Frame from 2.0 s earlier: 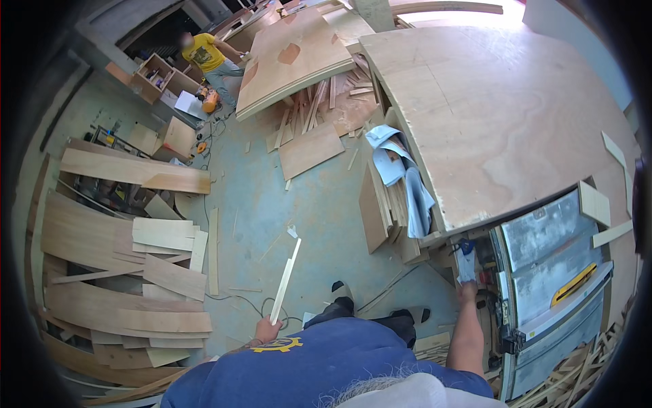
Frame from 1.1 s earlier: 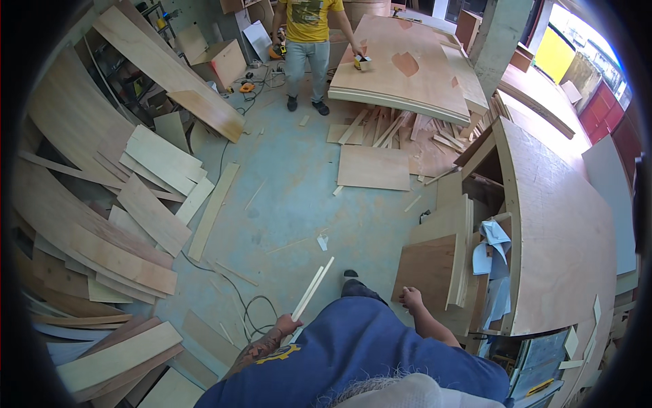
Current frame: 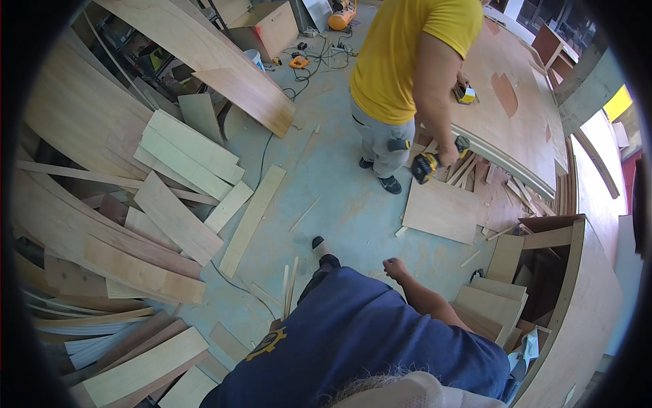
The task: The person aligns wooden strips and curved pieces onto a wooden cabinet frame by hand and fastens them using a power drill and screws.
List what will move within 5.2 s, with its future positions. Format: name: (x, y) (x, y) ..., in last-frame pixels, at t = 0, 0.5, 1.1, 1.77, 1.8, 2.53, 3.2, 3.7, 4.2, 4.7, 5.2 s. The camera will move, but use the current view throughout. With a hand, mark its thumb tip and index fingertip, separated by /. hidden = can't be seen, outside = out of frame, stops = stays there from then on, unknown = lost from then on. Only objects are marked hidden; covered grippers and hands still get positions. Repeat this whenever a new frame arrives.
thin wooden strip: (285, 289) (261, 183) (245, 139) (293, 67) (296, 64) (328, 37) (349, 25) (365, 11) (359, 2) (358, 6) outside
thin wooden strip: (292, 285) (266, 183) (251, 141) (297, 69) (300, 66) (332, 39) (351, 27) (367, 12) (362, 3) (360, 7) outside
left hand: (291, 317)/(287, 319) (261, 209)/(257, 212) (251, 156)/(245, 163) (287, 80)/(283, 84) (290, 75)/(286, 79) (324, 43)/(318, 46) (345, 28)/(340, 31) (361, 13)/(357, 17) (361, 4)/(358, 6) (359, 7)/(355, 10) outside
right hand: (383, 258)/(384, 262) (368, 217)/(370, 223) (406, 142)/(409, 149) (434, 113)/(436, 122) (433, 111)/(436, 121) (386, 80)/(386, 85) (406, 38)/(406, 42) (403, 30)/(402, 34) (410, 14)/(411, 17) (406, 9)/(406, 12) (398, 6)/(400, 9)

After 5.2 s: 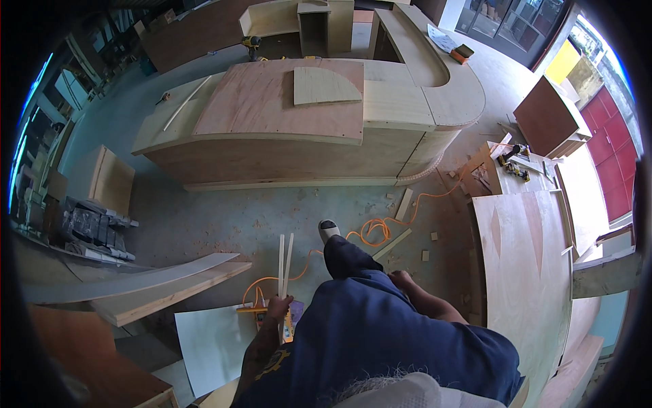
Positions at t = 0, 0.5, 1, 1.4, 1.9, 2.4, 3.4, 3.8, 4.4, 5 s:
thin wooden strip: (281, 268) (260, 264) (240, 260) (241, 245) (218, 221) (176, 221) (122, 222) (119, 189) (119, 149) (138, 120)
thin wooden strip: (288, 267) (270, 264) (253, 260) (252, 245) (228, 220) (179, 215) (130, 216) (126, 186) (124, 149) (140, 123)
left hand: (293, 294)/(290, 296) (270, 297)/(267, 302) (259, 272)/(257, 280) (256, 260)/(253, 269) (236, 238)/(236, 246) (188, 224)/(189, 230) (122, 223)/(123, 230) (111, 208)/(111, 214) (117, 158)/(116, 165) (133, 129)/(130, 135)
right hand: (386, 275)/(389, 273) (388, 127)/(401, 125) (367, 124)/(391, 121) (370, 125)/(393, 122) (347, 101)/(362, 98) (213, 104)/(212, 99) (137, 138)/(144, 130) (142, 138)/(150, 124) (143, 141)/(150, 128) (157, 96)/(160, 93)

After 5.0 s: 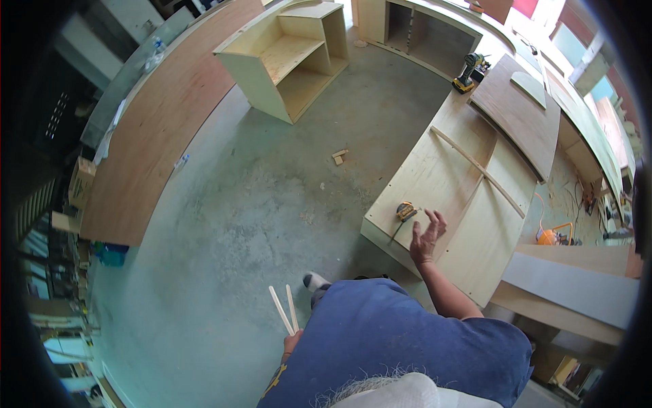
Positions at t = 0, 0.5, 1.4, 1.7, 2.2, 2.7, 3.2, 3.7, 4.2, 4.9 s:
thin wooden strip: (281, 311) (239, 237) (338, 69) (347, 46) (355, 12) (303, 1) (275, 10) stops
thin wooden strip: (292, 309) (247, 243) (351, 68) (364, 42) (386, 10) outside (362, 2) (343, 5) (340, 6) (333, 11)
left hand: (302, 325)/(300, 335) (247, 254)/(245, 261) (317, 92)/(315, 93) (331, 63)/(330, 64) (346, 17)/(345, 20) (302, 14)/(299, 16) (271, 16)/(270, 13) (266, 21)/(265, 19) (267, 22)/(266, 20) (274, 22)/(272, 23)
right hand: (416, 221)/(427, 209) (333, 204)/(337, 200) (327, 75)/(329, 82) (342, 50)/(342, 52) (386, 9)/(386, 10) outside outside/(367, 1) (349, 3)/(347, 5) (344, 4)/(342, 6) (339, 8)/(336, 12)

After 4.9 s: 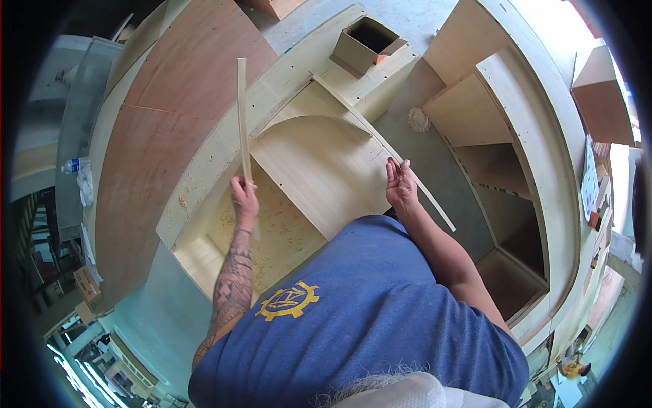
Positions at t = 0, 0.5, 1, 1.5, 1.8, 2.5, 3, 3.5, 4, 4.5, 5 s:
thin wooden strip: (246, 153) (268, 154) (248, 149) (251, 148) (254, 147) (248, 144) (319, 198) stops
thin wooden strip: (392, 154) (392, 152) (391, 153) (389, 156) (380, 144) (376, 139) (413, 158) (371, 141) (376, 159) (414, 190) (404, 205)
curved plywood piece: (316, 105) (316, 105) (316, 105) (316, 105) (316, 105) (316, 105) (316, 105) (305, 106) (313, 127) (338, 157) (328, 157)
left hand: (249, 178)/(245, 178) (264, 180)/(261, 182) (238, 166)/(236, 153) (244, 163)/(242, 150) (244, 163)/(243, 149) (235, 160)/(233, 149) (307, 199)/(312, 190) (285, 133)/(272, 113) (290, 150)/(283, 134) (291, 178)/(292, 165) (282, 180)/(282, 166)
right hand: (407, 157)/(398, 157) (403, 158)/(402, 154) (402, 163)/(403, 158) (383, 166)/(373, 169) (379, 147)/(386, 131) (381, 146)/(380, 136) (422, 179)/(423, 167) (367, 144)/(373, 129) (385, 160)/(381, 159) (417, 199)/(420, 186) (408, 210)/(408, 196)

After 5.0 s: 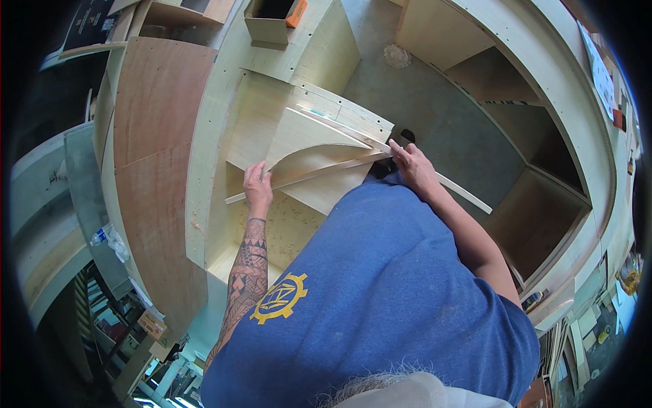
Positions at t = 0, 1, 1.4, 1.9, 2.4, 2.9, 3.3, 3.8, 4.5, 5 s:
thin wooden strip: (391, 152) (388, 154) (384, 156) (385, 157) (386, 155) (385, 159) (368, 145) stops
left hand: (267, 171)/(262, 159) (294, 130)/(281, 117) (295, 121)/(290, 108) stops
right hand: (396, 156)/(393, 140) (388, 156)/(383, 140) (386, 163)/(380, 143) (385, 164)/(380, 145) (384, 163)/(379, 145) (380, 160)/(386, 136) (368, 149)/(367, 145) (367, 148)/(366, 144) (363, 151)/(366, 147) (359, 152)/(362, 146)

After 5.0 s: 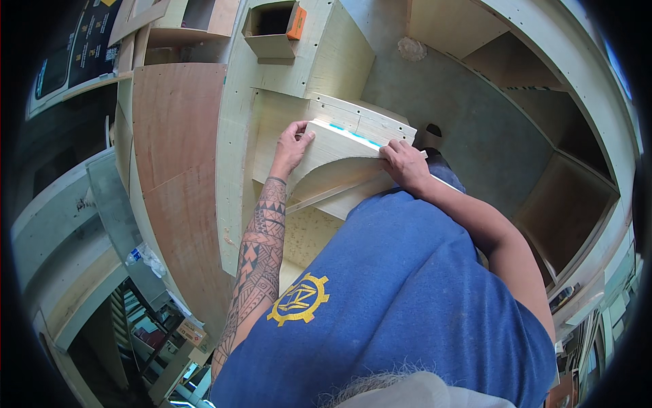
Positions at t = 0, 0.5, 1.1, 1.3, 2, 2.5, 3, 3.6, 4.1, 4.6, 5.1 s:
thin wooden strip: (392, 154) (392, 156) (388, 156) (391, 154) (392, 159) (391, 150) (391, 149) (446, 178) stops
yellow and black cordless drill: hidden hidden hidden hidden (517, 351) (517, 351) (517, 351) (517, 351) (517, 351) (518, 337) (556, 293)
left hand: (315, 130)/(311, 118) (314, 133)/(310, 125) (314, 134)/(308, 125) (314, 133)/(310, 125) (315, 135)/(311, 128) (318, 128)/(313, 122) (318, 122)/(313, 115) (301, 101)/(294, 93) (445, 108)/(446, 89) (518, 291)/(523, 289) (545, 289)/(570, 285)
right hand: (384, 159)/(387, 153) (385, 156)/(388, 153) (383, 156)/(387, 156) (384, 155)/(388, 155) (379, 159)/(383, 154) (382, 150)/(385, 145) (380, 149)/(384, 137) (474, 167)/(482, 162) (530, 322)/(532, 328) (515, 341)/(522, 344) (560, 292)/(563, 284)

